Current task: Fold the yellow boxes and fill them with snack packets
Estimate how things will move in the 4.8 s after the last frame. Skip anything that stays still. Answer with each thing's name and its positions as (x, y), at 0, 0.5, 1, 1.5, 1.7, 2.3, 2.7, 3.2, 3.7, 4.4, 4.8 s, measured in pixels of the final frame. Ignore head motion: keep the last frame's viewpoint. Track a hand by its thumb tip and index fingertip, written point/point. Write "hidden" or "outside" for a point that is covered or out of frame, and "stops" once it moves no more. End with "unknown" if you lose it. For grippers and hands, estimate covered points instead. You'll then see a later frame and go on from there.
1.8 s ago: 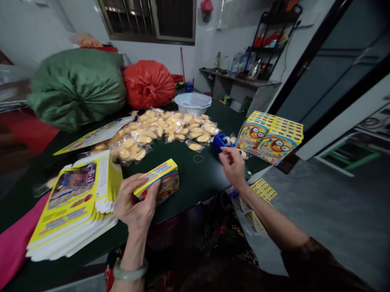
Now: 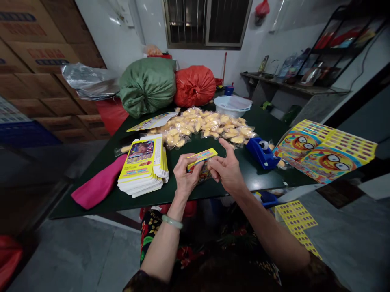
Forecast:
yellow cartoon snack box: (203, 163) (201, 163) (202, 164) (199, 166) (196, 163) (342, 129) (326, 127) outside (372, 103) (360, 108) (321, 118)
left hand: (202, 162)/(197, 162) (201, 162)/(196, 161) (202, 162)/(202, 155) (199, 157)/(202, 152) (194, 151)/(191, 148) (221, 174)/(220, 172) (242, 165)/(242, 162) (300, 135)/(312, 131) (299, 136)/(309, 132) (297, 134)/(303, 130) (297, 136)/(304, 106)
right hand: (210, 160)/(218, 140) (203, 158)/(214, 146) (201, 154)/(213, 145) (200, 169)/(208, 161) (205, 177)/(210, 166) (348, 126)/(349, 114) (310, 126)/(311, 122) outside (385, 101)/(387, 99) (355, 106)/(355, 105) (308, 116)/(307, 110)

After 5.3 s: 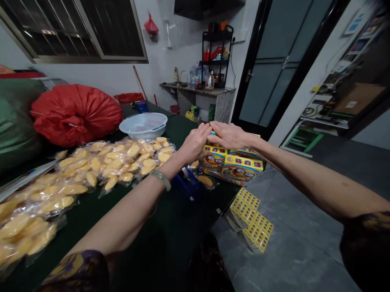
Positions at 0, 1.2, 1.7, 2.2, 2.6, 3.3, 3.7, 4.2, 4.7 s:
yellow cartoon snack box: (213, 140) (225, 138) (87, 220) outside outside outside outside hidden hidden
display pack of yellow boxes: (232, 161) (238, 155) (192, 210) outside (88, 291) (92, 268) (84, 266) (86, 265) (89, 266)
left hand: (212, 153)/(216, 127) (209, 125)/(224, 137) unknown
right hand: (208, 136)/(210, 132) (275, 152)/(248, 149) (270, 188)/(210, 176) (171, 265)/(164, 216) outside/(116, 280) outside/(114, 253) (101, 282)/(113, 238) (98, 283)/(104, 243) (95, 291)/(104, 246)

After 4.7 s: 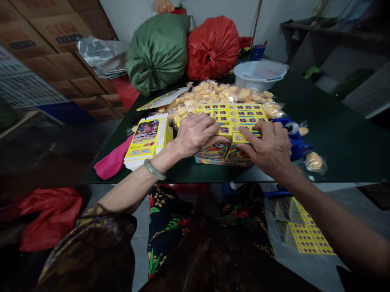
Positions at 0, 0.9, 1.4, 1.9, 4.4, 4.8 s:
display pack of yellow boxes: (229, 134) (230, 133) (233, 134) (234, 134) (217, 136) (207, 145)
left hand: (224, 143)/(216, 130) (205, 142)/(199, 126) (208, 143)/(201, 122) (205, 148)/(200, 132) (207, 155)/(210, 152) (177, 159)/(179, 154)
right hand: (238, 143)/(241, 128) (237, 145)/(241, 128) (207, 171)/(208, 160) (207, 172)/(204, 162) (250, 117)/(250, 95) (189, 149)/(194, 129)

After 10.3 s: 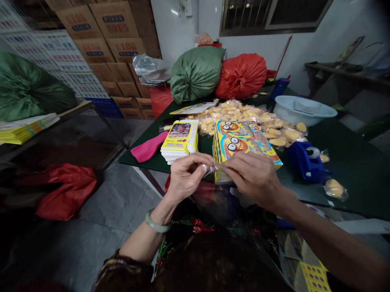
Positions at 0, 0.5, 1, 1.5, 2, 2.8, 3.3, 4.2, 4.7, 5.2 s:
clear plastic bag: (225, 199) (198, 203) (193, 201) (188, 200) (189, 194) (192, 205) (184, 202) (182, 208) (189, 204) (194, 210)
left hand: (214, 165)/(213, 168) (181, 168)/(181, 177) (172, 174)/(171, 177) (173, 180)/(176, 184) (178, 184)/(171, 165) (182, 181)/(183, 186) (167, 182)/(170, 192) (174, 187)/(177, 189) (185, 190)/(190, 194) (189, 197)/(192, 205)
right hand: (222, 169)/(222, 173) (192, 169)/(198, 183) (194, 171)/(192, 174) (190, 185)/(186, 184) (190, 177)/(188, 182) (183, 186)/(187, 190) (188, 178)/(185, 181) (181, 189)/(178, 185) (189, 188)/(190, 193) (195, 191)/(200, 199)

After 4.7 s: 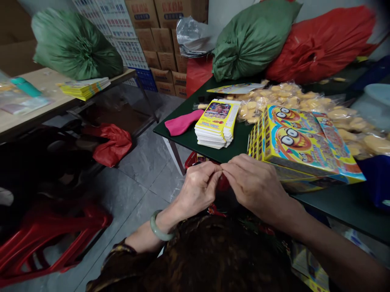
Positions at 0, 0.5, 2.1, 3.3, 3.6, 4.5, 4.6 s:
clear plastic bag: (222, 187) (225, 194) (281, 230) (280, 195) (288, 195) (291, 151) (284, 148)
left hand: (221, 172)/(225, 177) (222, 180)/(224, 189) (275, 163)/(264, 166) (265, 144)/(260, 145) (283, 139)/(270, 135) (299, 103)/(286, 105) (300, 103)/(286, 106)
right hand: (225, 171)/(223, 176) (231, 175)/(232, 184) outside/(331, 287) (324, 216)/(305, 223) (357, 204)/(330, 207) (354, 154)/(332, 161) (362, 148)/(344, 159)

